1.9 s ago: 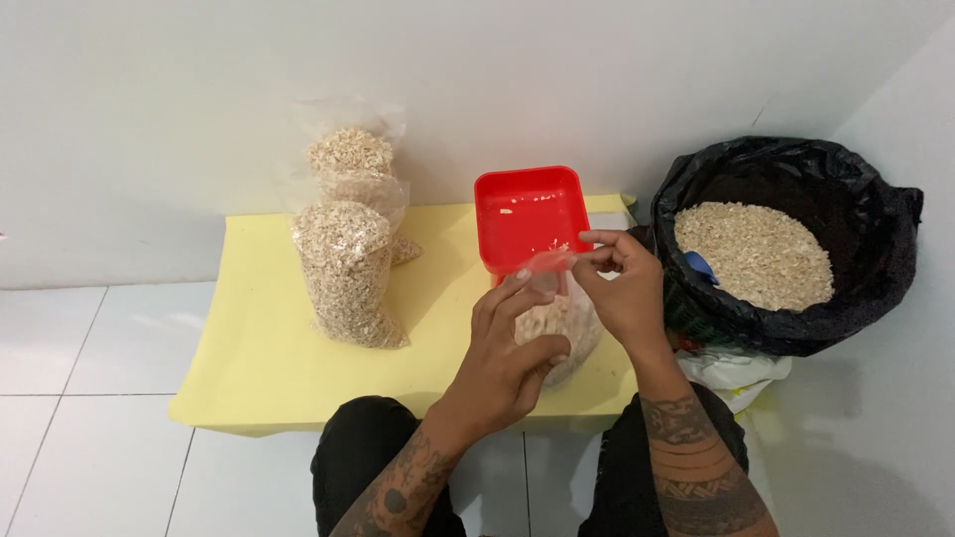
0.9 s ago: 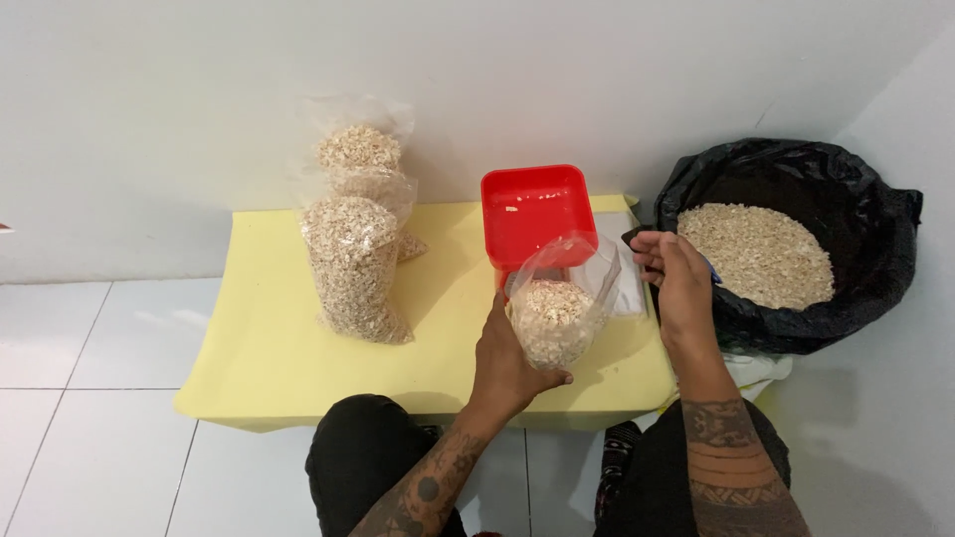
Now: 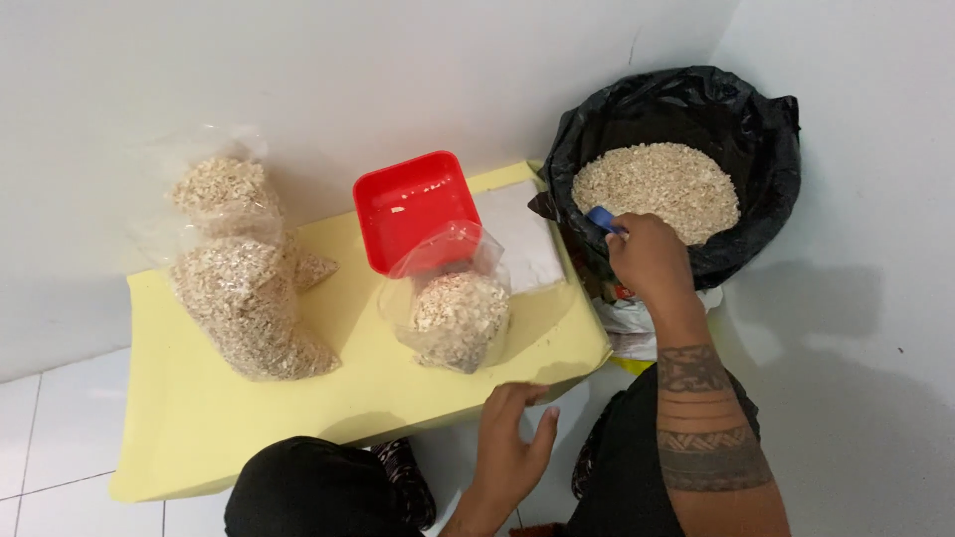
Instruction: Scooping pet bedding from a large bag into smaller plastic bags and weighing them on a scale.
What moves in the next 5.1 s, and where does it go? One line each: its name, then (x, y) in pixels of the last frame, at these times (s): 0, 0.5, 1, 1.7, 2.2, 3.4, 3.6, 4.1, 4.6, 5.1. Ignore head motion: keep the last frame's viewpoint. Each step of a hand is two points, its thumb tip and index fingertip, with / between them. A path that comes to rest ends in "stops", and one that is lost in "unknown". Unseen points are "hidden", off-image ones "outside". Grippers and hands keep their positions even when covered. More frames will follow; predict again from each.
blue plastic scoop: (606, 221) (651, 219) (687, 230) (644, 242) (615, 270) (677, 277) (682, 269) (676, 266) (681, 245) (701, 219)
bedding bin lined with a black bag: (670, 179) (688, 183) (665, 230) (671, 277) (665, 273) (669, 276) (669, 271) (673, 272) (672, 265) (672, 235)
left hand: (552, 414)/(546, 394) (606, 297)/(610, 235) (597, 349)/(594, 302) (605, 395)/(605, 359) (604, 400)/(603, 356) (601, 395)/(607, 356) (601, 395)/(606, 354) (607, 395)/(610, 352) (607, 395)/(612, 348) (606, 365)/(613, 312)
right hand: (616, 241)/(617, 230) (675, 220)/(669, 210) (739, 235)/(718, 222) (666, 257)/(658, 251) (615, 294)/(624, 300) (691, 286)/(681, 294) (703, 275)/(690, 270) (698, 275)/(692, 262) (704, 268)/(700, 252) (720, 250)/(718, 230)

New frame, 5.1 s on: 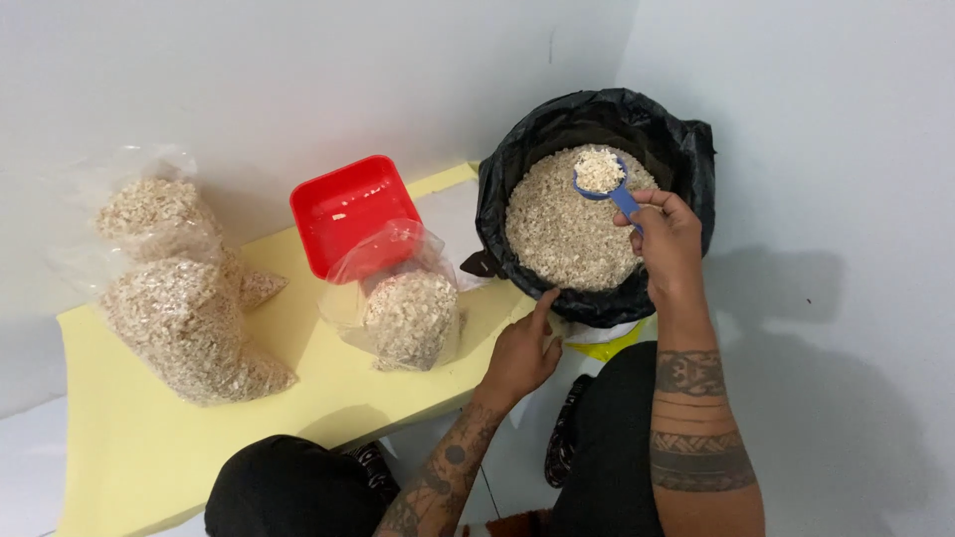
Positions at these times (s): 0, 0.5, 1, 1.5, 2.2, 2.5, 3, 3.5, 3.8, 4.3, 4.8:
blue plastic scoop: (613, 186) (602, 171) (592, 167) (489, 179) (419, 267) (397, 289) (372, 292) stops
partly filled clear plastic bag of bedding: (409, 310) (409, 310) (409, 310) (409, 310) (402, 328) (405, 330) (408, 334) (410, 329) (411, 331) (419, 323) (421, 318)
bedding bin lined with a black bag: (595, 207) (592, 179) (601, 182) stops
left hand: (555, 339)/(554, 288) (552, 301)/(551, 240) (520, 387)/(528, 379) (351, 360)/(303, 315) (334, 351)/(283, 316) (340, 345)/(297, 313) (354, 344)/(353, 338) (348, 345)/(349, 345) (353, 345)/(354, 344) (463, 383)/(356, 330) (445, 369)/(358, 328)
right hand: (637, 215)/(634, 198) (625, 194)/(628, 178) (621, 191)/(620, 171) (530, 209)/(523, 184) (462, 251)/(445, 246) (413, 270)/(412, 267) (383, 300)/(384, 276) (389, 291)/(387, 277) (391, 293)/(387, 290) (393, 289)/(389, 280) (396, 290)/(393, 284)

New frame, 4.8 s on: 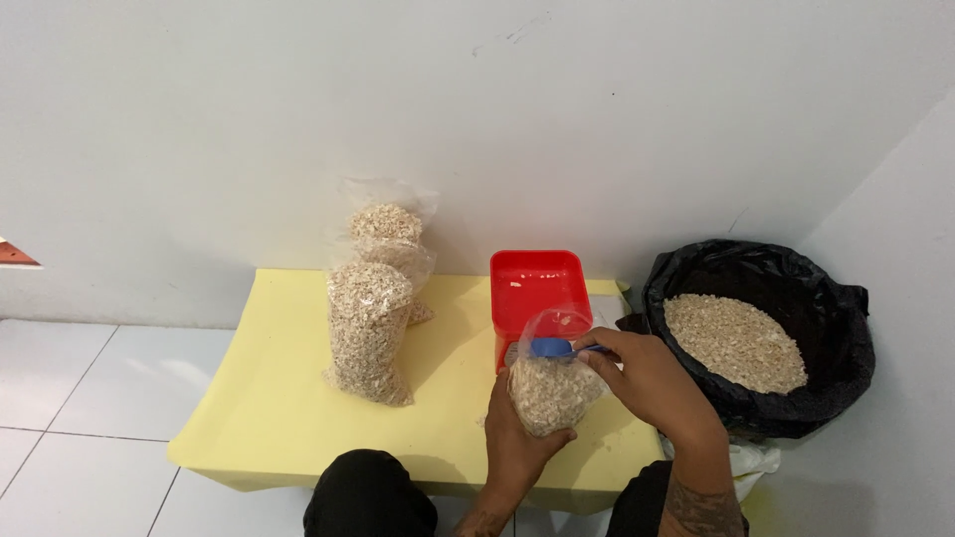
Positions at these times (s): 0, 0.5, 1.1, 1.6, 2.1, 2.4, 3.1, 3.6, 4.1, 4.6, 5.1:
blue plastic scoop: (564, 349) (562, 346) (569, 351) (572, 346) (586, 326) (584, 323) (622, 317) (765, 308) (764, 331) (770, 332) (699, 351)
bedding bin lined with a black bag: (757, 339) (757, 339) (757, 339) (757, 339) (757, 339) (757, 339) (757, 339) (757, 339) (747, 339) (732, 340) (737, 364)
left hand: (570, 440)/(510, 371) (555, 420)/(526, 380) (568, 424)/(510, 372) (568, 421)/(504, 371) (561, 424)/(492, 374) (562, 428)/(495, 372) (599, 463)/(566, 423) (691, 440)/(690, 381) (674, 410)/(678, 355) (643, 425)/(653, 374) (626, 441)/(640, 397)
right hand: (587, 359)/(579, 353) (587, 359)/(580, 350) (602, 362)/(594, 355) (609, 353)/(599, 347) (633, 329)/(625, 319) (634, 331)/(622, 320) (670, 349)/(657, 332) (809, 353)/(791, 344) (817, 363)/(801, 358) (801, 360)/(795, 345) (709, 370)/(704, 357)

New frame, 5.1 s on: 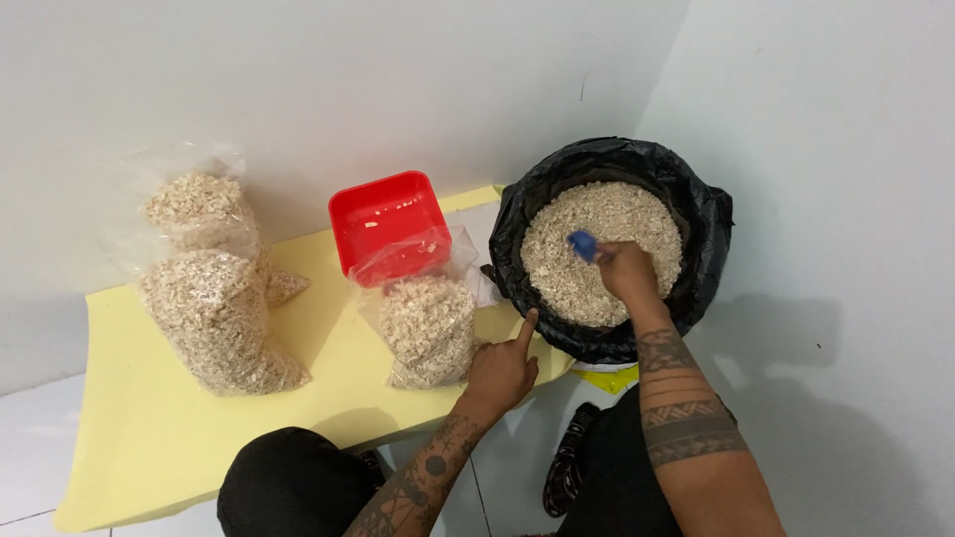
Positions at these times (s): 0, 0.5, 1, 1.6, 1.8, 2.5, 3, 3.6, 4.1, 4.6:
blue plastic scoop: (588, 246) (570, 269) (583, 245) (605, 232) (602, 231) (610, 213) (602, 208) (516, 211) (445, 235) (427, 278)
partly filled clear plastic bag of bedding: (427, 322) (427, 322) (427, 322) (427, 322) (427, 322) (427, 322) (427, 322) (427, 322) (422, 338) (416, 339)
bedding bin lined with a black bag: (609, 249) (605, 247) (609, 247) (606, 250) (607, 249) (610, 231) (611, 220) stops
left hand: (529, 359)/(532, 313) (528, 360)/(529, 311) (530, 362)/(531, 310) (531, 365)/(532, 311) (531, 366)/(530, 313) (539, 339)/(537, 277) (541, 390)/(566, 356) (388, 332)/(356, 292) (372, 329)/(382, 318) (368, 328)/(376, 317)
right hand: (601, 261)/(594, 250) (587, 279)/(585, 275) (614, 257)/(614, 236) (615, 250)/(625, 230) (617, 251)/(616, 231) (656, 220)/(647, 218) (650, 212)/(640, 210) (567, 209)/(560, 207) (496, 213)/(489, 206) (460, 246)/(457, 245)

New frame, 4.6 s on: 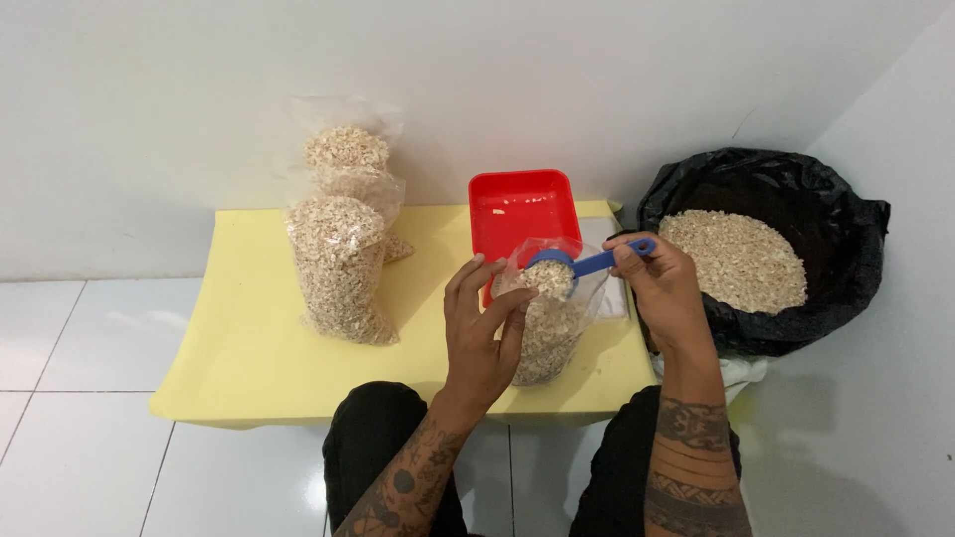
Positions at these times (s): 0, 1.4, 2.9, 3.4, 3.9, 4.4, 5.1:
blue plastic scoop: (573, 268) (564, 299) (559, 293) (572, 260) (623, 225) (747, 261) (808, 296)
left hand: (523, 301)/(536, 294) (527, 316)/(534, 305) (537, 323)/(536, 300) (537, 321)/(523, 280) (540, 335)/(500, 285) (619, 359)/(607, 325) (701, 367)/(718, 319)
right hand: (618, 247)/(611, 245) (577, 296)/(574, 296) (596, 292)/(586, 285) (633, 254)/(616, 244) (678, 250)/(660, 238) (806, 293)/(793, 284) (883, 327)/(855, 310)

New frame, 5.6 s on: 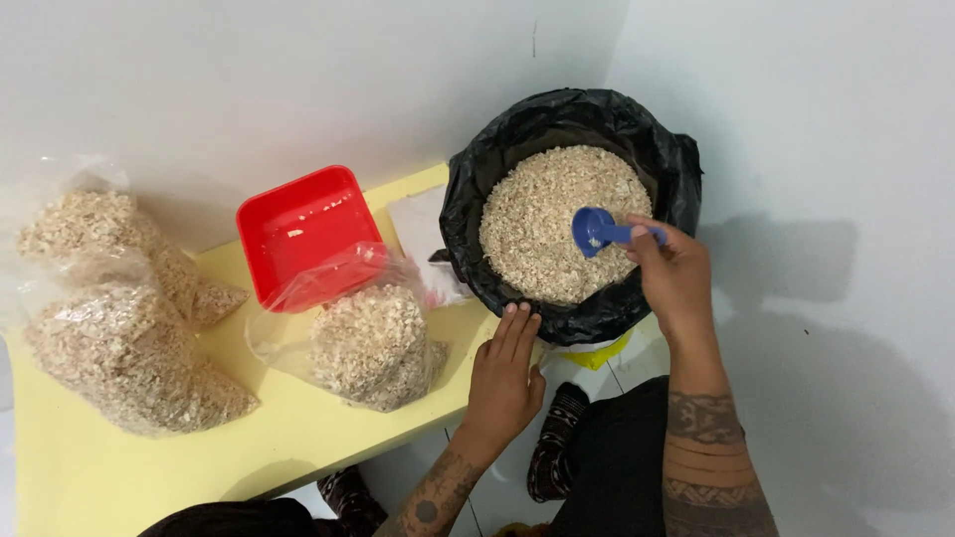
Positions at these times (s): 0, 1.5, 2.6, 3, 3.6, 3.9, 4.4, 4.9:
blue plastic scoop: (606, 233) (538, 256) (572, 214) (573, 212) (557, 206) (540, 215) (488, 220) (359, 239)
bedding bin lined with a black bag: (571, 216) (574, 237) (579, 240) (571, 218) (576, 188) stops
left hand: (531, 366)/(540, 314) (512, 382)/(523, 334) (515, 381)/(525, 335) (532, 366)/(536, 315) (491, 406)/(492, 351) (350, 448)/(339, 436) (321, 422)/(277, 376) (290, 376)/(287, 358)
right hand: (638, 227)/(628, 215) (559, 266)/(553, 271) (595, 238)/(584, 219) (578, 233)/(583, 218) (562, 229)/(570, 209) (547, 238)/(555, 220) (511, 247)/(514, 223) (377, 260)/(385, 228)

